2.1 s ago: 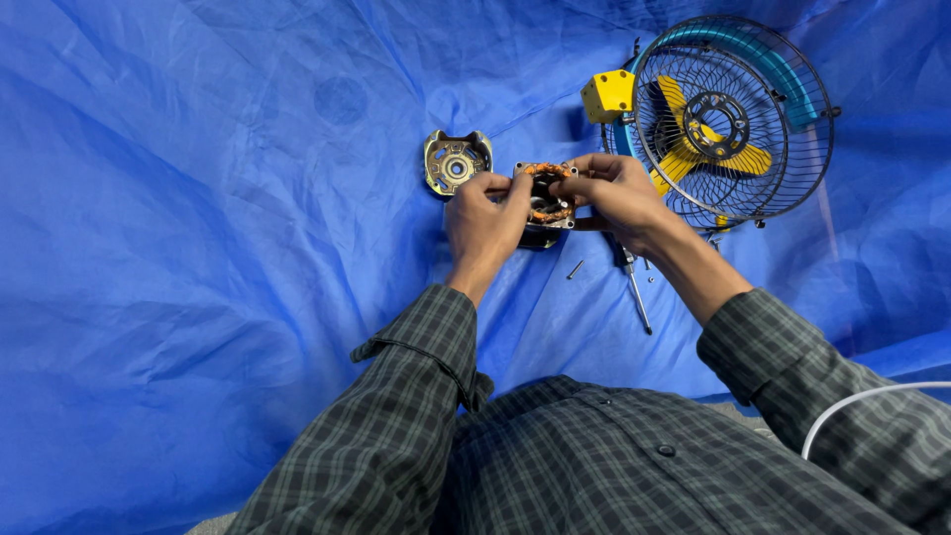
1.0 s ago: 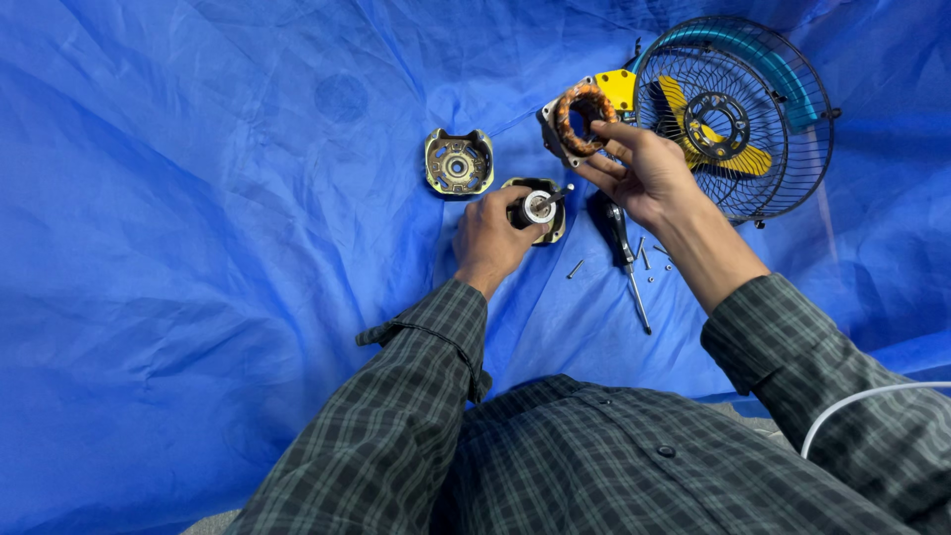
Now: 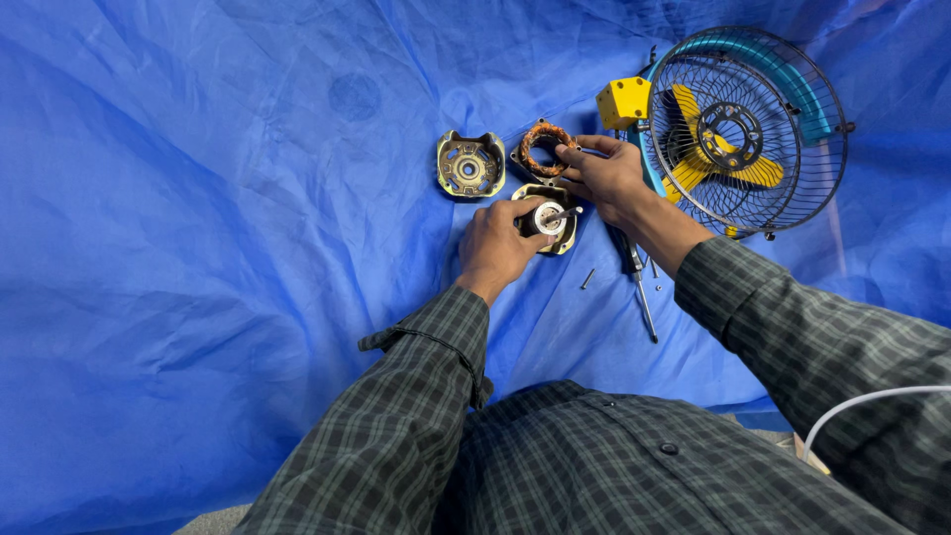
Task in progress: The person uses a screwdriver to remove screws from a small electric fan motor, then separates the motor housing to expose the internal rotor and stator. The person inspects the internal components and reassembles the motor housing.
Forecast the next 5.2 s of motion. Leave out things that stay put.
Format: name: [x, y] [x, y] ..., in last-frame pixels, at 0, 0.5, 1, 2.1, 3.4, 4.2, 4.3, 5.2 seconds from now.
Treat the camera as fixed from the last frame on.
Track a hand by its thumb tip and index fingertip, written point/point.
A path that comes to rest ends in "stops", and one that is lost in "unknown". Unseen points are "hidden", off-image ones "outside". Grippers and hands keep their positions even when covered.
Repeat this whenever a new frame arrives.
steel rotor with shaft: [547, 220] [544, 220] [546, 219] [543, 222] [551, 177] [577, 199] [571, 203] [535, 199]
brass-coloured motor housing half: [544, 221] [544, 221] [544, 221] [541, 232] [544, 228] [522, 251] stops
left hand: [554, 241]/[543, 202] [555, 241]/[540, 204] [556, 239]/[539, 205] [545, 233]/[535, 203] [545, 250]/[529, 212] [519, 278]/[495, 202] [519, 279]/[500, 211] [522, 293]/[510, 223]
right hand: [558, 149]/[565, 144] [573, 152]/[578, 142] [572, 208]/[549, 192] [545, 239]/[541, 200] [572, 174]/[568, 150] [609, 167]/[602, 174] [606, 180]/[600, 184] [578, 196]/[573, 197]

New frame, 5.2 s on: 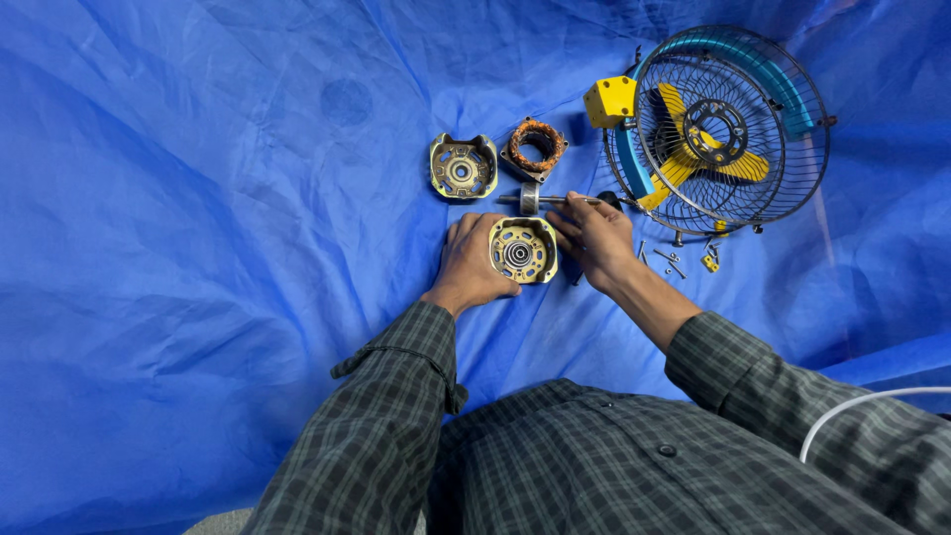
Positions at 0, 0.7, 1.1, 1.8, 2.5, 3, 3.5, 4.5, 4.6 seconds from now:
steel rotor with shaft: [530, 199] [532, 198] [530, 197] [530, 196] [544, 192] [545, 220] [538, 232] [526, 240] [530, 242]
right hand: [573, 196]/[568, 197] [576, 191]/[565, 199] [555, 202]/[541, 207] [567, 196]/[553, 207] [586, 193]/[578, 202] [575, 199]/[574, 197] [559, 216]/[560, 212] [533, 234]/[535, 217] [533, 237]/[555, 230]

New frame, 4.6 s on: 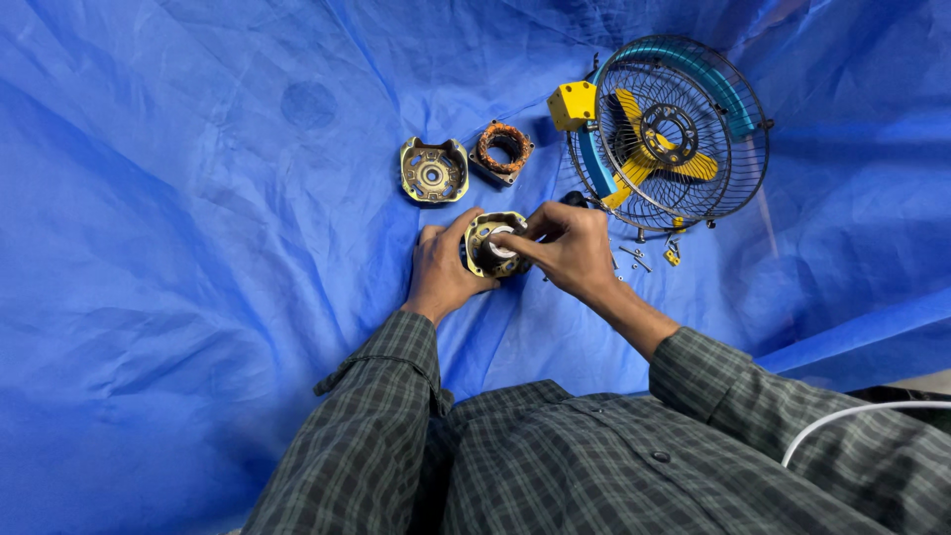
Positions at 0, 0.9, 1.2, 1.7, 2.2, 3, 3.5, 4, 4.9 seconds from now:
stator with copper windings: [501, 153] [501, 153] [501, 153] [498, 154] [503, 153] [538, 184] [520, 228] [502, 242] [499, 244]
right hand: [505, 240]/[527, 233] [508, 236]/[507, 220] [514, 216]/[534, 223] [501, 196]/[500, 157] [500, 183]/[509, 166] [557, 228]/[553, 200] [541, 269]/[538, 239] [526, 277]/[520, 252] [527, 274]/[520, 255]

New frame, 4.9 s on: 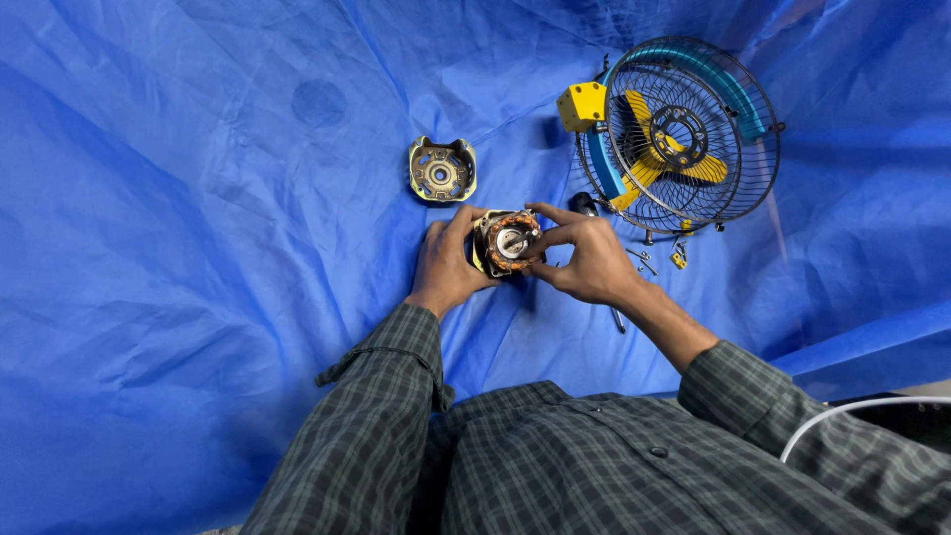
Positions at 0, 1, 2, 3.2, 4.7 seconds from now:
brass-coloured motor housing half: [498, 248] [502, 241] [512, 242] [512, 245] [516, 237]
left hand: [508, 279]/[488, 220] [504, 270]/[482, 206] [509, 223]/[488, 203] [486, 216]/[500, 213] [514, 225]/[500, 210]
right hand: [537, 271]/[531, 253] [521, 269]/[533, 222] [541, 241]/[538, 210] [533, 282]/[529, 213] [537, 272]/[528, 201]

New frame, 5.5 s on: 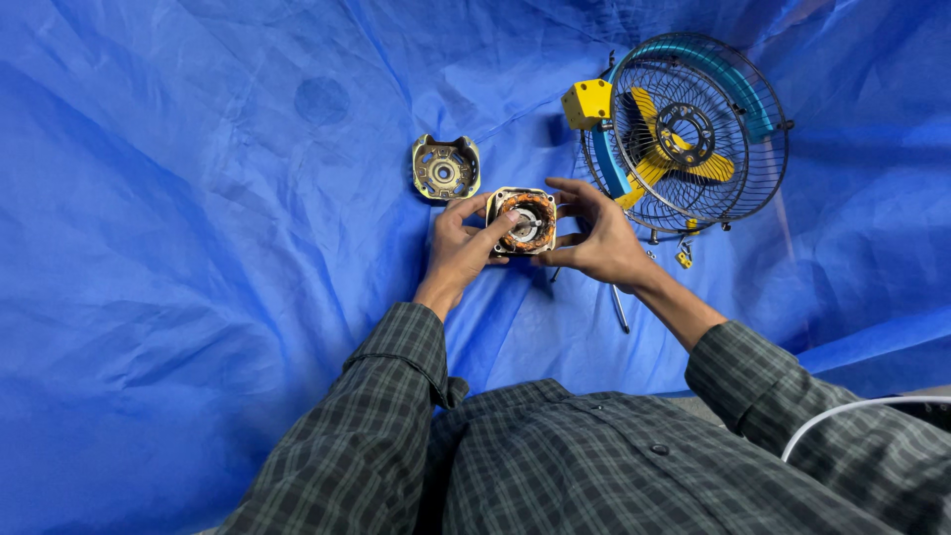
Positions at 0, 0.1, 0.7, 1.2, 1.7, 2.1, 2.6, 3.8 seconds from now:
brass-coloured motor housing half: [517, 226] [517, 224] [517, 225] [516, 222] [512, 224] [513, 231] [510, 234] [516, 247]
brass-coloured motor end cover: [446, 169] [446, 169] [446, 169] [446, 169] [446, 169] [446, 169] [446, 169] [462, 149]
left hand: [514, 215]/[499, 198] [512, 214]/[500, 198] [519, 218]/[507, 196] [518, 218]/[505, 192] [511, 216]/[502, 196] [501, 207]/[501, 204] [494, 206]/[488, 209] [458, 171]/[468, 190]
right hand: [538, 261]/[544, 178] [539, 255]/[540, 184] [541, 261]/[543, 198] [540, 254]/[537, 187] [559, 212]/[564, 167] [548, 210]/[553, 178] [548, 208]/[542, 194] [575, 168]/[570, 164]

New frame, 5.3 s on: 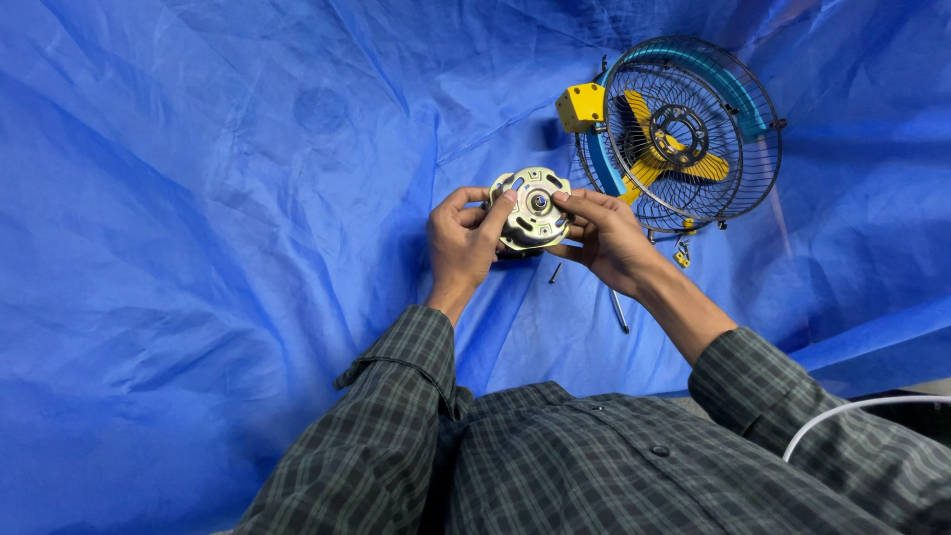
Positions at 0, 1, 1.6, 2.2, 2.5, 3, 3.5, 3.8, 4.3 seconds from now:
left hand: [511, 194]/[502, 201] [493, 188]/[499, 195] [524, 190]/[520, 215] [525, 193]/[525, 219] [524, 195]/[498, 204] [520, 212]/[497, 214] [509, 214]/[496, 217] stops
right hand: [561, 196]/[557, 204] [550, 198]/[539, 199] [559, 202]/[551, 202] [564, 201]/[553, 202] [562, 198]/[549, 203] [556, 205]/[548, 207] [546, 212]/[546, 216] stops

